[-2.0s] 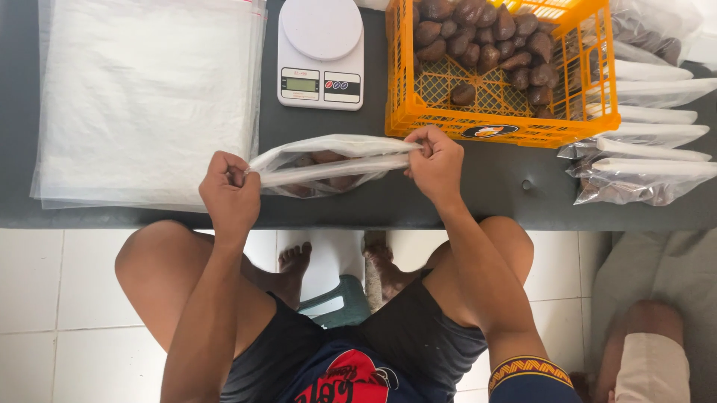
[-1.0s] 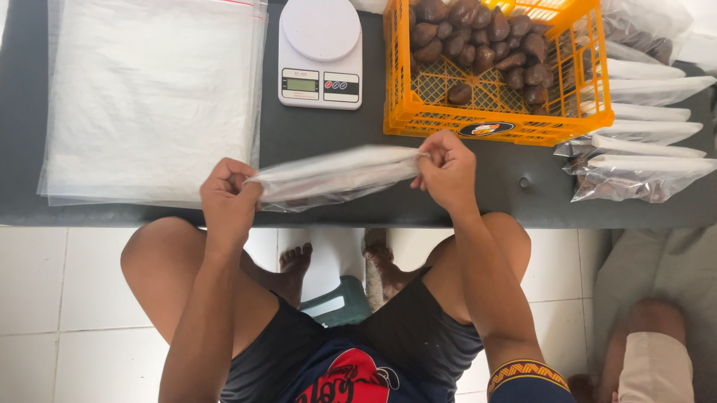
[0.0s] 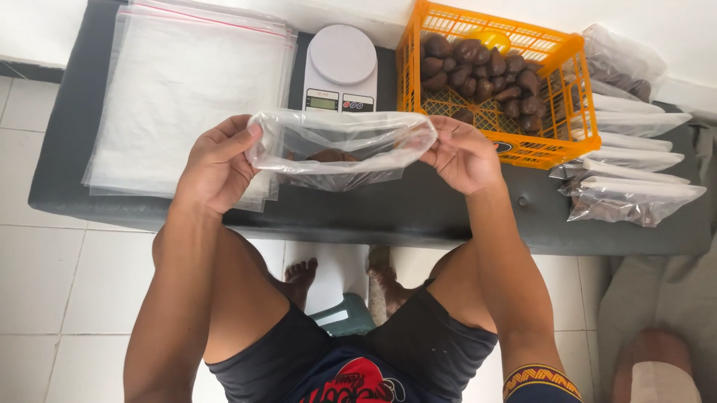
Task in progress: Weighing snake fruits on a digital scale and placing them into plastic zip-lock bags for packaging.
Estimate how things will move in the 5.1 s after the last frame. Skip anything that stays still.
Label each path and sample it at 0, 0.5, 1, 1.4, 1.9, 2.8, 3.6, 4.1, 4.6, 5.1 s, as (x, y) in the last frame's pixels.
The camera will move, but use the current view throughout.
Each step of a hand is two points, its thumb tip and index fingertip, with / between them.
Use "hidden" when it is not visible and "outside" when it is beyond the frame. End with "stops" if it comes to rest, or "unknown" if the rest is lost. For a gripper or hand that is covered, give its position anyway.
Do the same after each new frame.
clear zip-lock bag with snake fruits: (339, 151) (344, 135) (357, 140) (351, 111) (250, 15) (258, 92) (262, 103) (263, 105) (267, 105) (268, 111)
left hand: (253, 129)/(258, 123) (251, 112)/(247, 102) (297, 124)/(295, 121) (244, 61)/(246, 54) outside (197, 140)/(195, 136) (201, 157)/(200, 146) (197, 160)/(185, 143) (218, 159)/(217, 141) (216, 158)/(208, 154)
right hand: (442, 134)/(417, 122) (445, 122)/(442, 112) (432, 134)/(429, 132) (472, 89)/(470, 88) outside (335, 113)/(342, 111) (352, 133)/(347, 122) (354, 137)/(353, 125) (343, 141)/(339, 124) (346, 132)/(351, 128)

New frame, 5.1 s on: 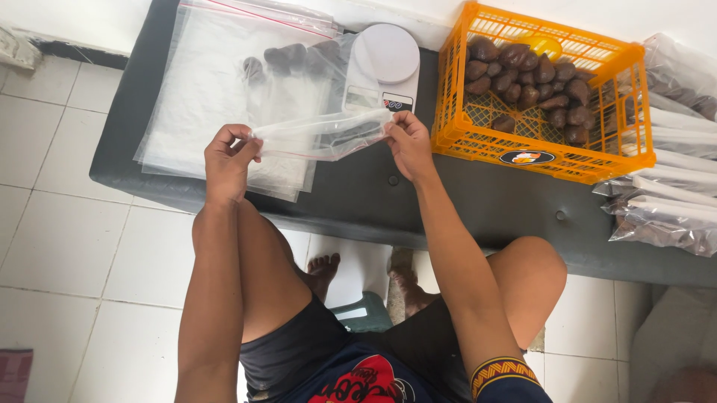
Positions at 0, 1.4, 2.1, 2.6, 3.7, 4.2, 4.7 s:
clear zip-lock bag with snake fruits: (311, 100) (330, 109) (335, 111) (341, 115) (341, 121) (340, 126) (347, 122)
left hand: (259, 142)/(252, 137) (279, 165)/(280, 155) (272, 166)/(280, 155) (291, 177)/(283, 167) (309, 192)/(308, 177) (300, 192)/(299, 183) (284, 192)/(284, 180)
right hand: (384, 126)/(390, 123) (401, 157)/(401, 145) (432, 148)/(430, 142) (432, 145)/(440, 146) (426, 151)/(424, 145) (419, 155)/(427, 148) (447, 143)/(449, 140)

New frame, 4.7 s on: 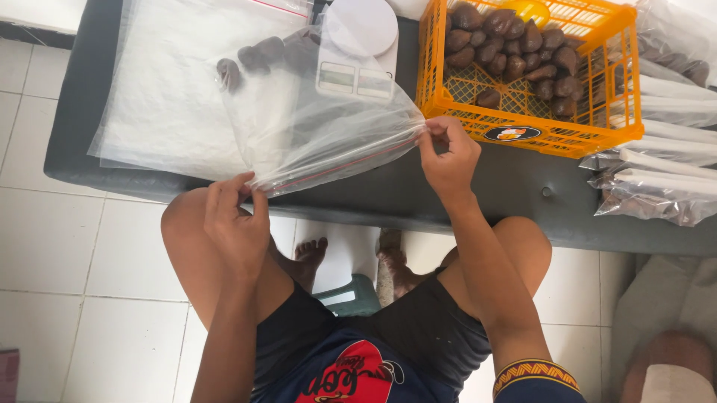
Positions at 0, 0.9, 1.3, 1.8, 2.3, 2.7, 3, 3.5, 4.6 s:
clear zip-lock bag with snake fruits: (314, 110) (321, 121) (325, 124) (330, 129) (339, 132) (331, 131) (333, 127) (335, 127) (340, 127)
left hand: (251, 188)/(250, 176) (283, 226)/(284, 187) (305, 238)/(293, 183) (318, 243)/(315, 188) (326, 240)/(352, 208) (405, 120)/(433, 113) (426, 117)/(430, 121) (425, 118)/(423, 118) (343, 229)/(335, 223)
right hand: (423, 127)/(426, 125) (422, 136)/(419, 129) (434, 132)/(432, 125) (441, 137)/(438, 132) (452, 137)/(446, 132) (441, 138)/(452, 128) (440, 139)/(451, 128) (449, 143)/(451, 130) (457, 128)/(452, 125)

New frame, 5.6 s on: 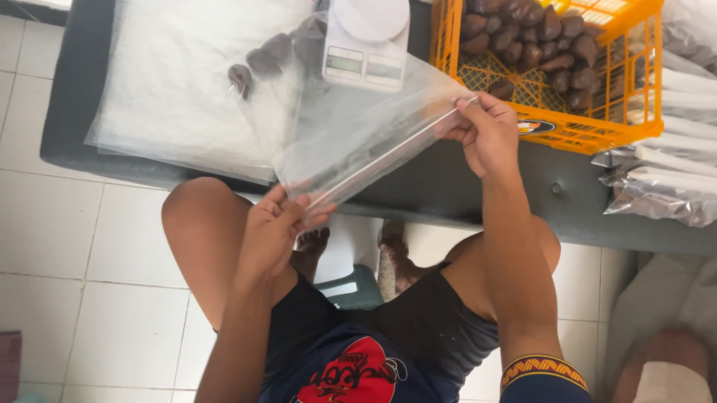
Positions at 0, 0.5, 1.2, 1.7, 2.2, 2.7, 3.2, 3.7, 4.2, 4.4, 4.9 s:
clear zip-lock bag with snake fruits: (342, 112) (265, 41) (215, 28) (235, 62) (245, 71) (244, 71) (248, 68) (249, 67) (247, 67) (247, 64) (238, 68)
left hand: (305, 195)/(310, 181) outside (138, 87)/(143, 88) (194, 61)/(168, 37) (234, 47)/(218, 11) (233, 46)/(218, 16) (239, 27)/outside (242, 25)/outside (241, 25)/outside (241, 29)/outside (237, 76)/(206, 42)

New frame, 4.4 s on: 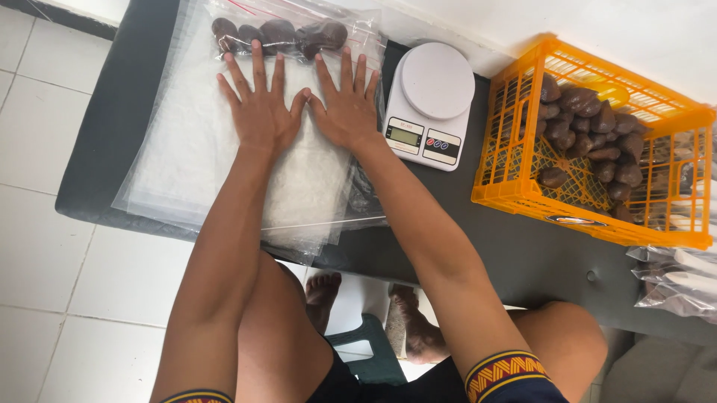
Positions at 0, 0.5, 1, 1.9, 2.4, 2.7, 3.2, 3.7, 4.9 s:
clear zip-lock bag with snake fruits: (300, 123) (293, 130) (288, 137) (295, 136) (294, 127) (299, 131) (300, 136) (295, 136) (294, 126)
left hand: (305, 92)/(280, 55) (297, 144)/(265, 101) (296, 190)/(271, 152) (281, 227)/(282, 215) (243, 205)/(232, 214) (260, 213)/(257, 201) (310, 240)/(315, 211) (242, 231)/(245, 220) (242, 216)/(245, 201)
right hand: (306, 95)/(316, 59) (312, 136)/(321, 102) (334, 205)/(344, 168) (376, 220)/(374, 221) (375, 194)/(380, 193) (371, 197)/(378, 197) (348, 227)/(346, 214) (354, 226)/(352, 220) (365, 208)/(359, 199)

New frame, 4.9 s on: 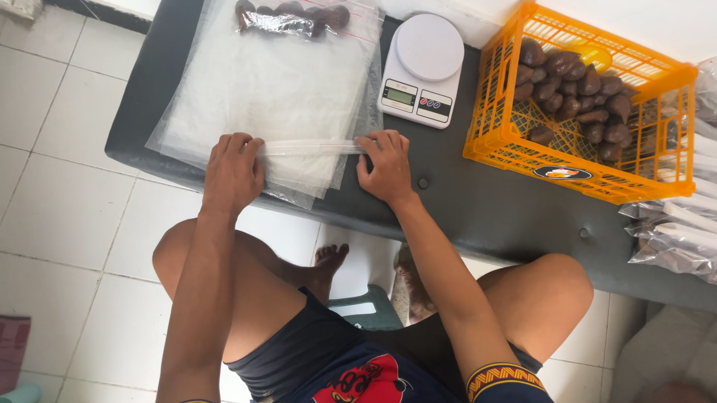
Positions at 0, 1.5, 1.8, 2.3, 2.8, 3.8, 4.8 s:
left hand: (254, 161)/(258, 149) (254, 150)/(263, 140) (248, 137)/(257, 133) (248, 133)/(253, 123) (269, 139)/(270, 128) (278, 140)/(280, 131) (267, 123)/(270, 119)
right hand: (363, 155)/(358, 145) (372, 141)/(365, 134) (369, 129)/(372, 124) (377, 126)/(372, 114) (363, 135)/(356, 124) (350, 137)/(345, 131) (360, 119)/(346, 115)

